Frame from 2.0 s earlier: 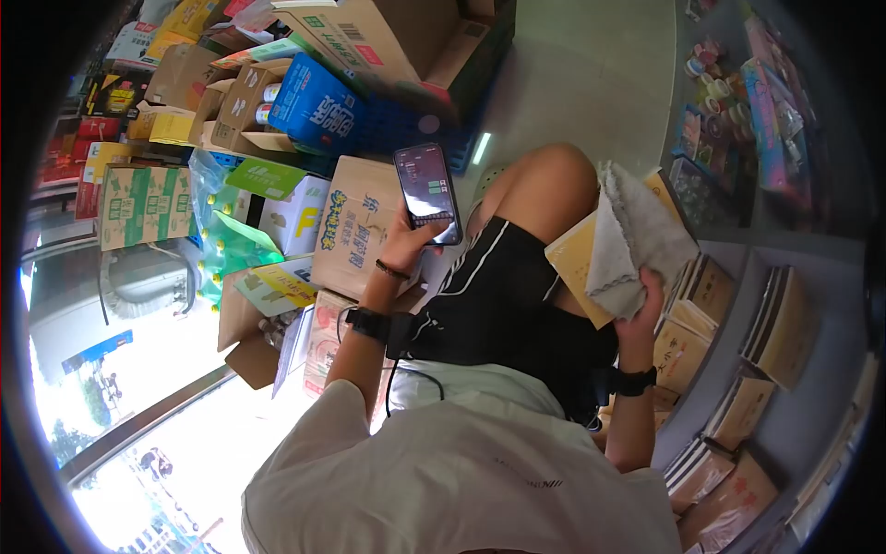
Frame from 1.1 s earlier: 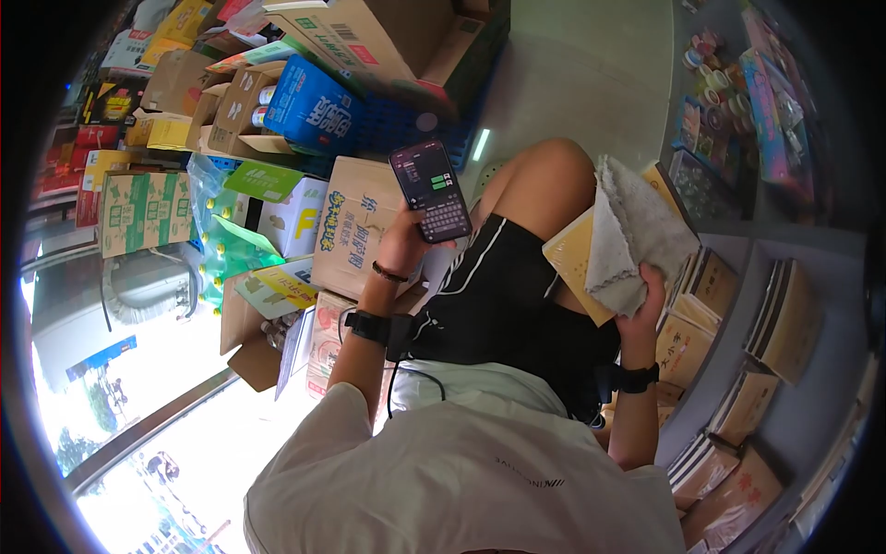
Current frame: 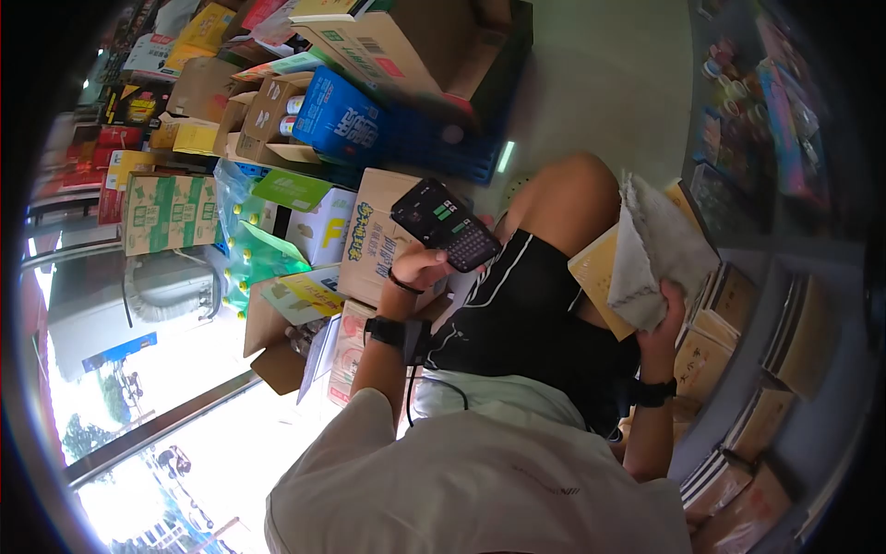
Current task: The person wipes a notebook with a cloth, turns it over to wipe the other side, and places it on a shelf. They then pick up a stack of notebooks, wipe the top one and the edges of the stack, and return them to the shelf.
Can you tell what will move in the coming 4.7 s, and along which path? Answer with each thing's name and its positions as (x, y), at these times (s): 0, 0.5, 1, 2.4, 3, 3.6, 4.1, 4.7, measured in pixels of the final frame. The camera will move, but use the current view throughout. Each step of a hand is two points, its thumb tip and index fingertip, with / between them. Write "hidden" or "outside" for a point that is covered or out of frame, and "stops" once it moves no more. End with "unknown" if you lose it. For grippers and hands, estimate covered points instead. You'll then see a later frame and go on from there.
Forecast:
black smartphone: (446, 224) (380, 231) (363, 252) stops
gray cleaning cloth: (656, 249) (654, 249) (652, 252) (660, 310) (677, 283) (662, 319) (658, 312) (674, 278)
yellow notebook pack (生字本): (633, 260) (632, 260) (628, 259) (638, 245) (661, 250) (644, 251) (644, 248) (656, 272)
left hand: (442, 254)/(469, 207) (386, 229)/(388, 213) (371, 247)/(346, 250) (680, 310)/(712, 274) (680, 272)/(708, 225) (665, 327)/(697, 280) (663, 320)/(696, 286) (672, 254)/(684, 196)
right hand: (662, 283)/(657, 264) (665, 281)/(655, 263) (662, 282)/(652, 260) (700, 288)/(678, 248) (703, 287)/(677, 252) (701, 287)/(679, 248) (699, 299)/(687, 255) (686, 279)/(665, 253)

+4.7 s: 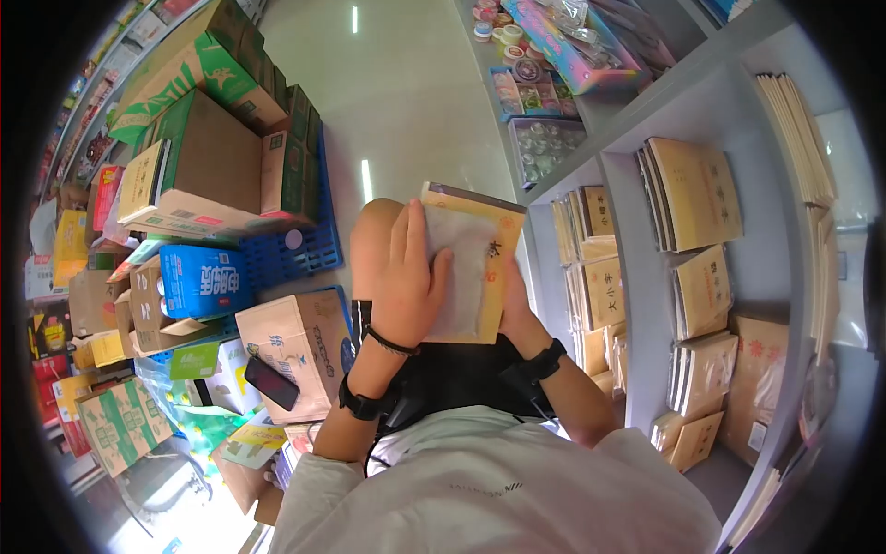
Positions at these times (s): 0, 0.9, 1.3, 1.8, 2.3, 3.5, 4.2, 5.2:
gray cleaning cloth: (454, 270) (495, 319) (538, 313) (528, 424) (518, 395) (619, 515) (592, 528) (591, 530)
yellow notebook pack (生字本): (468, 263) (507, 287) (529, 301) (511, 387) (504, 455) (649, 430) (632, 495) (526, 468)
left hand: (443, 251)/(411, 200) (484, 308)/(474, 254) (525, 280)/(495, 236) (545, 416)/(490, 366) (531, 408)/(502, 361) (595, 528)/(627, 507) (574, 536)/(598, 529) (574, 540)/(605, 525)

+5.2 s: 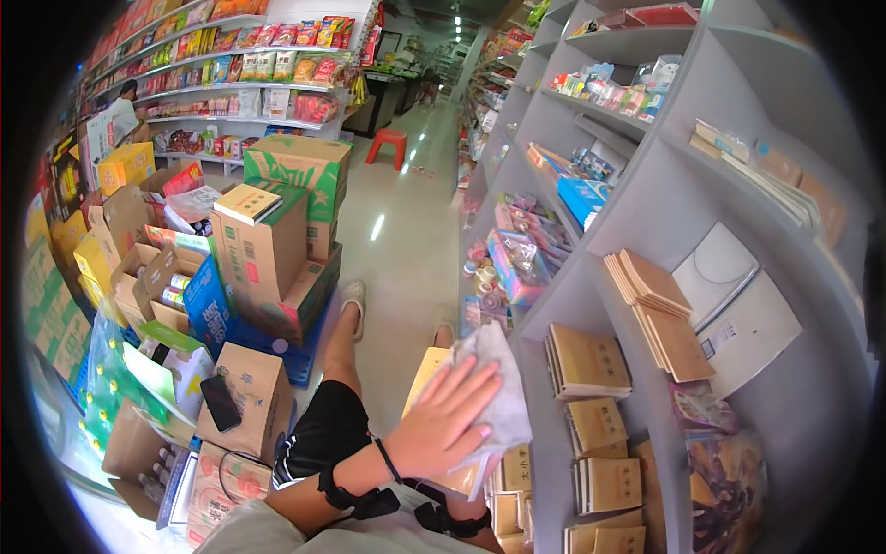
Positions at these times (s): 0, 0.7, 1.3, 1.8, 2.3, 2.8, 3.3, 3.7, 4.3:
gray cleaning cloth: (491, 392) (472, 405) (462, 400) (448, 396) (476, 422) (434, 383) (458, 403) (385, 356) (370, 352)
yellow notebook pack (生字本): (446, 415) (514, 403) (499, 407) (483, 412) (540, 401) (469, 414) (506, 400) (425, 396) (417, 389)
left hand: (483, 430)/(499, 382) (467, 421)/(452, 370) (457, 426)/(449, 370) (442, 399)/(432, 351) (462, 461)/(471, 397) (430, 405)/(426, 348) (447, 432)/(453, 371) (383, 362)/(376, 318) (363, 358)/(403, 355)
right hand: (527, 433)/(494, 392) (557, 415)/(534, 377) (472, 415)/(517, 403) (468, 424)/(519, 412) (522, 416)/(533, 392) (496, 444)/(511, 417) (508, 436)/(505, 407) (475, 394)/(468, 362) (445, 390)/(480, 365)

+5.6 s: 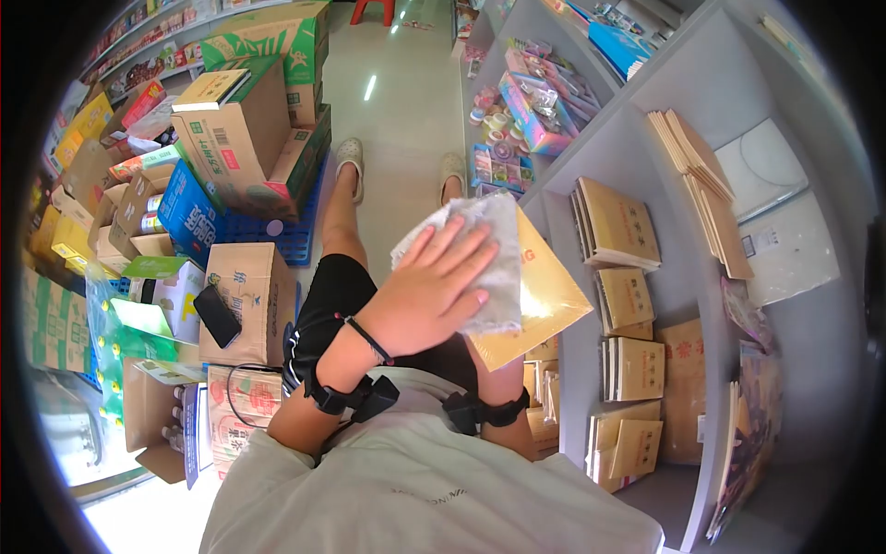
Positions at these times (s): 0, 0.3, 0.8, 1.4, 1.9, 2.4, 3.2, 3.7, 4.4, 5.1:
gray cleaning cloth: (473, 259) (496, 287) (400, 256) (379, 236) (407, 237) (419, 227) (367, 222) (335, 208) (360, 221) (379, 239)
yellow notebook pack (生字本): (521, 284) (466, 283) (483, 280) (451, 273) (477, 269) (478, 227) (454, 251) (609, 293) (623, 300) (623, 300)
left hand: (478, 293)/(493, 243) (498, 317)/(521, 267) (390, 222)/(395, 223) (366, 220)/(376, 202) (393, 227)/(406, 198) (429, 235)/(423, 201) (348, 211)/(357, 188) (343, 216)/(334, 183) (395, 233)/(380, 186) (420, 247)/(411, 208)
right hand: (510, 351)/(493, 321) (451, 289)/(438, 264) (542, 306)/(509, 282) (493, 283)/(495, 241) (535, 281)/(533, 249) (508, 282)/(538, 254) (534, 290)/(510, 270) (619, 314)/(612, 307) (618, 318)/(604, 304) (540, 410)/(533, 409)

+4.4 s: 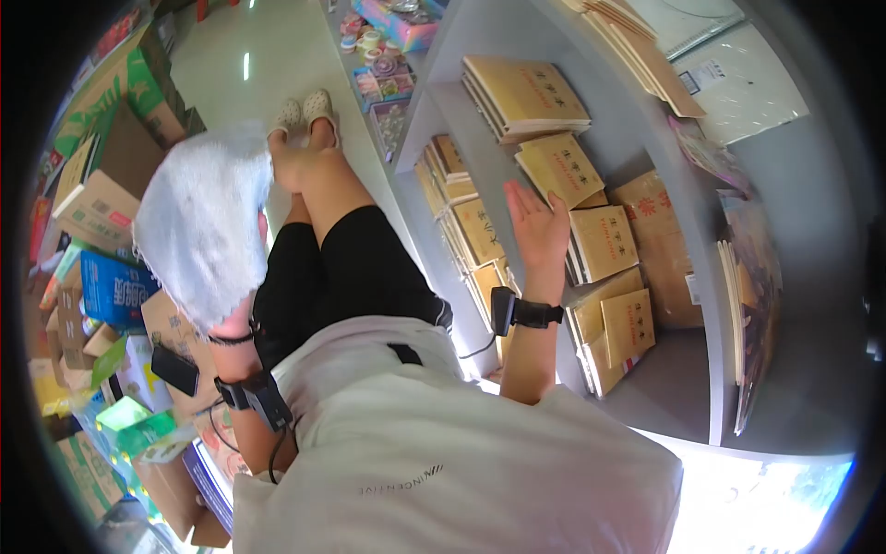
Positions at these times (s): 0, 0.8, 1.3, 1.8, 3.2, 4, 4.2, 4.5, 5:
gray cleaning cloth: (205, 222) (229, 229) (231, 230) (232, 231) (231, 233) (225, 234) (226, 231) (226, 228) (232, 226)
left hand: (246, 212)/(208, 174) (278, 212)/(247, 178) (279, 213)/(248, 179) (276, 216)/(241, 175) (283, 225)/(250, 180) (226, 209)/(221, 185) unknown
right hand: (555, 193)/(534, 182) (514, 311)/(507, 312) (530, 315)/(523, 313) (525, 339)/(533, 333) unknown

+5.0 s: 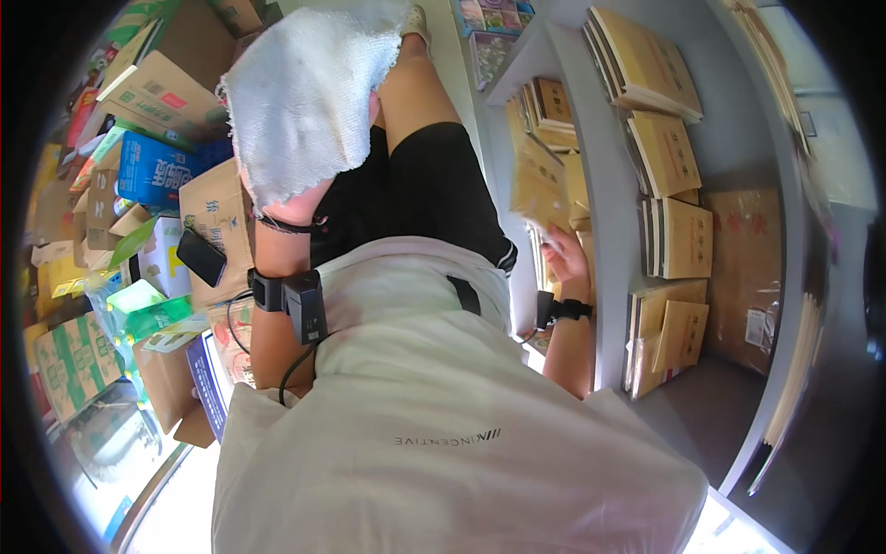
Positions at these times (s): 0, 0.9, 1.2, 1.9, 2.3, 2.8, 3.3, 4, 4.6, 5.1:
gray cleaning cloth: (305, 100) (208, 153) (212, 160) (220, 166) (225, 163) (232, 161) (239, 159) (243, 155) (259, 151) (247, 150)
yellow notebooks in loose plastic wrap (小楷本): (540, 187) (294, 137) (289, 132) (273, 148) (278, 150) (285, 152) (294, 152) (304, 155) (329, 152) (323, 145)
left hand: (345, 102)/(326, 52) (201, 146)/(233, 104) (221, 143)/(246, 108) (221, 144)/(245, 110) (226, 143)/(251, 110) (236, 138)/(264, 108) (243, 136)/(272, 106) (248, 138)/(277, 107) (270, 134)/(307, 106) (247, 136)/(279, 103)
right hand: (558, 228)/(554, 219) (365, 180)/(355, 140) (423, 105)/(404, 74) (363, 239)/(345, 232) (364, 266)/(351, 245) (356, 251)/(339, 239) (360, 273)/(329, 249) (347, 251)/(345, 238) (338, 223)/(325, 187) (344, 207)/(378, 95)

